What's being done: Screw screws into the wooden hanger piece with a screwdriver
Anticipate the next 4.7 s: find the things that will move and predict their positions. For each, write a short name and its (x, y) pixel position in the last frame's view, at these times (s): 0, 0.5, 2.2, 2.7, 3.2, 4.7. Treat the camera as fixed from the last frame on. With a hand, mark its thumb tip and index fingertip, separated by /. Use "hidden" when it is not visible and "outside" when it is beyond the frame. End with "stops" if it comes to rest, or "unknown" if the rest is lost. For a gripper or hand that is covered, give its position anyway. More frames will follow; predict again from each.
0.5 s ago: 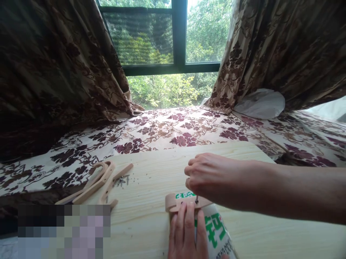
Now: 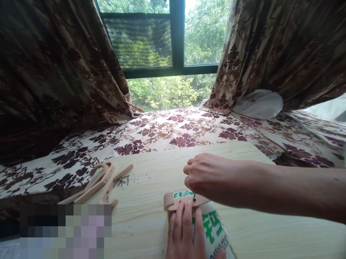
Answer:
black-handled screwdriver: (195, 191) (193, 191) (185, 187) (189, 183) (190, 181) (192, 181)
right hand: (199, 185)/(203, 193) (194, 188)/(198, 193) (173, 182)/(171, 180) (179, 176)/(182, 171) (185, 184)/(186, 177) (193, 184)/(187, 179)

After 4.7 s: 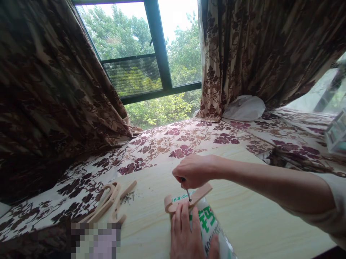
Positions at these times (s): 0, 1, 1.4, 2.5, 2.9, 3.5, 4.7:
black-handled screwdriver: (185, 183) (185, 184) (185, 183) (182, 184) (182, 180) (184, 179) (201, 181)
left hand: (205, 233)/(196, 209) (205, 233)/(196, 209) (205, 233)/(196, 208) (206, 234)/(196, 209) (207, 233)/(196, 209) (208, 238)/(199, 209) (208, 239)/(198, 211)
right hand: (185, 185)/(181, 183) (185, 187)/(185, 182) (186, 186)/(183, 185) (179, 188)/(180, 183) (166, 174)/(176, 182) (170, 178)/(184, 185) (187, 175)/(199, 187)

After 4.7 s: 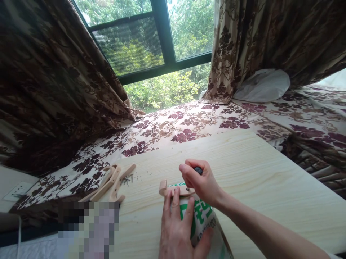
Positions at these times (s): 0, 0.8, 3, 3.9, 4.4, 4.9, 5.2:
black-handled screwdriver: (196, 173) (177, 176) (178, 183) (181, 181) stops
small dark screw: (188, 189) (181, 195) (182, 194) stops
right hand: (179, 166)/(193, 179) (167, 175)/(177, 175) (172, 186)/(174, 178) (184, 177)/(181, 180) (181, 175)/(182, 180) (184, 177)/(182, 182) (186, 181)/(183, 181)

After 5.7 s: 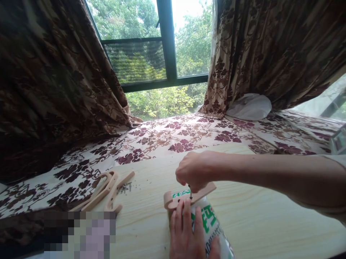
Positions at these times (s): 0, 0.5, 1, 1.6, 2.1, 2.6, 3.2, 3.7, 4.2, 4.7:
left hand: (216, 234)/(200, 210) (215, 234)/(200, 209) (214, 234)/(201, 209) (210, 232)/(201, 209) (208, 232)/(201, 209) (207, 232)/(200, 209) (206, 233)/(201, 209) (210, 233)/(201, 209) (211, 233)/(201, 209) (208, 233)/(200, 209)
right hand: (195, 190)/(188, 187) (196, 191)/(188, 185) (195, 187)/(192, 186) (195, 183)/(192, 188) (198, 188)/(195, 192) (197, 187)/(193, 189) stops

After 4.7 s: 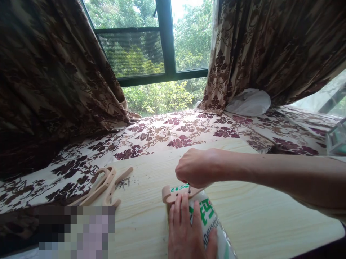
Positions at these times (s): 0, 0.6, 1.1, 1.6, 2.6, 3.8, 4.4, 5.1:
black-handled screwdriver: (189, 183) (188, 181) (187, 181) (187, 179) (188, 177) (187, 163) stops
curved wooden hanger piece: (187, 194) (187, 194) (187, 194) (187, 194) (187, 195) (185, 181) stops
small dark screw: (189, 192) (189, 192) (189, 192) (190, 192) (190, 194) (188, 179) stops
left hand: (206, 226)/(198, 203) (210, 226)/(199, 203) (213, 228)/(199, 204) (208, 226)/(199, 203) unknown
right hand: (193, 180)/(190, 183) (192, 175)/(190, 181) (190, 175)/(189, 178) (192, 178)/(189, 179) (189, 179)/(185, 176) (181, 159)/(187, 162) (182, 158)/(187, 160) (184, 162)/(187, 164)

